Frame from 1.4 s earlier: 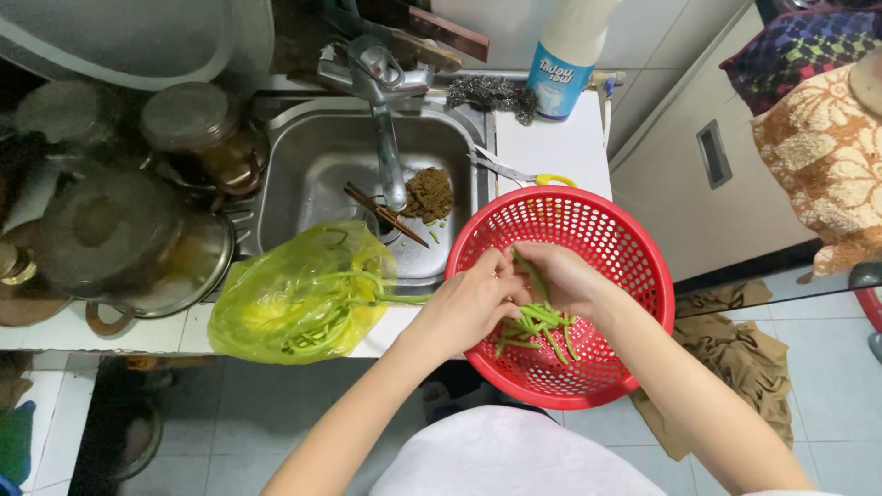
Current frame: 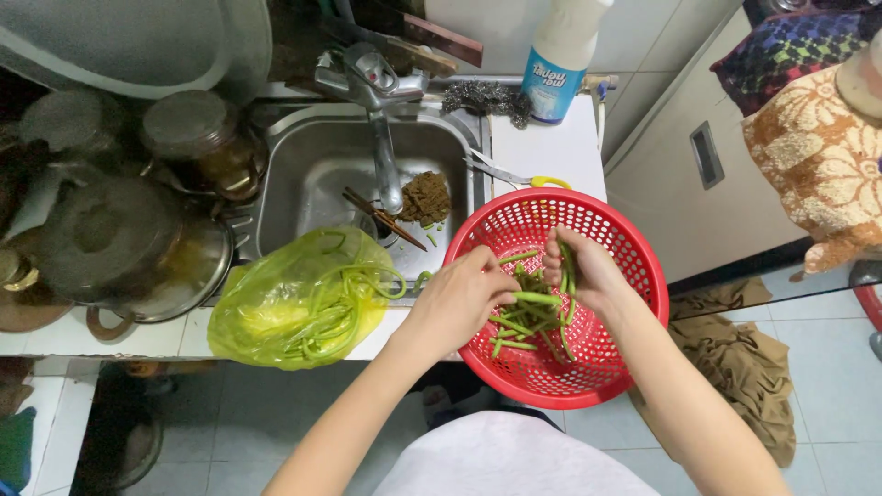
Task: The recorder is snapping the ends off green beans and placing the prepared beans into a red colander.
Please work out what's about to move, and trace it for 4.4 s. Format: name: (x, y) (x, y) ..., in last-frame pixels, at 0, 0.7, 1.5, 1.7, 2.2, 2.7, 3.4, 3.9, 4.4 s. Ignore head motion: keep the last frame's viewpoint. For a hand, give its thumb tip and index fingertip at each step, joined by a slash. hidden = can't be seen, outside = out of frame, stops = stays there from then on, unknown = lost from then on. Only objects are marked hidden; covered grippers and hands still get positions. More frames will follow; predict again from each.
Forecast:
long green bean: (532, 296) (542, 265) (543, 261) (542, 245) (519, 289) (523, 270) (523, 267) (527, 252) (543, 267)
left hand: (509, 296)/(512, 287) (480, 249)/(483, 254) (482, 247)/(486, 251) (503, 261)/(504, 260) (503, 287)/(508, 263) (516, 280)/(508, 237) (509, 258)/(516, 251) (524, 258)/(518, 251) (455, 233)/(445, 222)
right hand: (560, 224)/(557, 236) (555, 258)/(544, 276) (546, 254)/(538, 269) (546, 239)/(544, 252) (534, 271)/(523, 267) (532, 274)/(520, 301) (527, 280)/(517, 274) (527, 267)/(521, 265) (540, 270)/(531, 274)

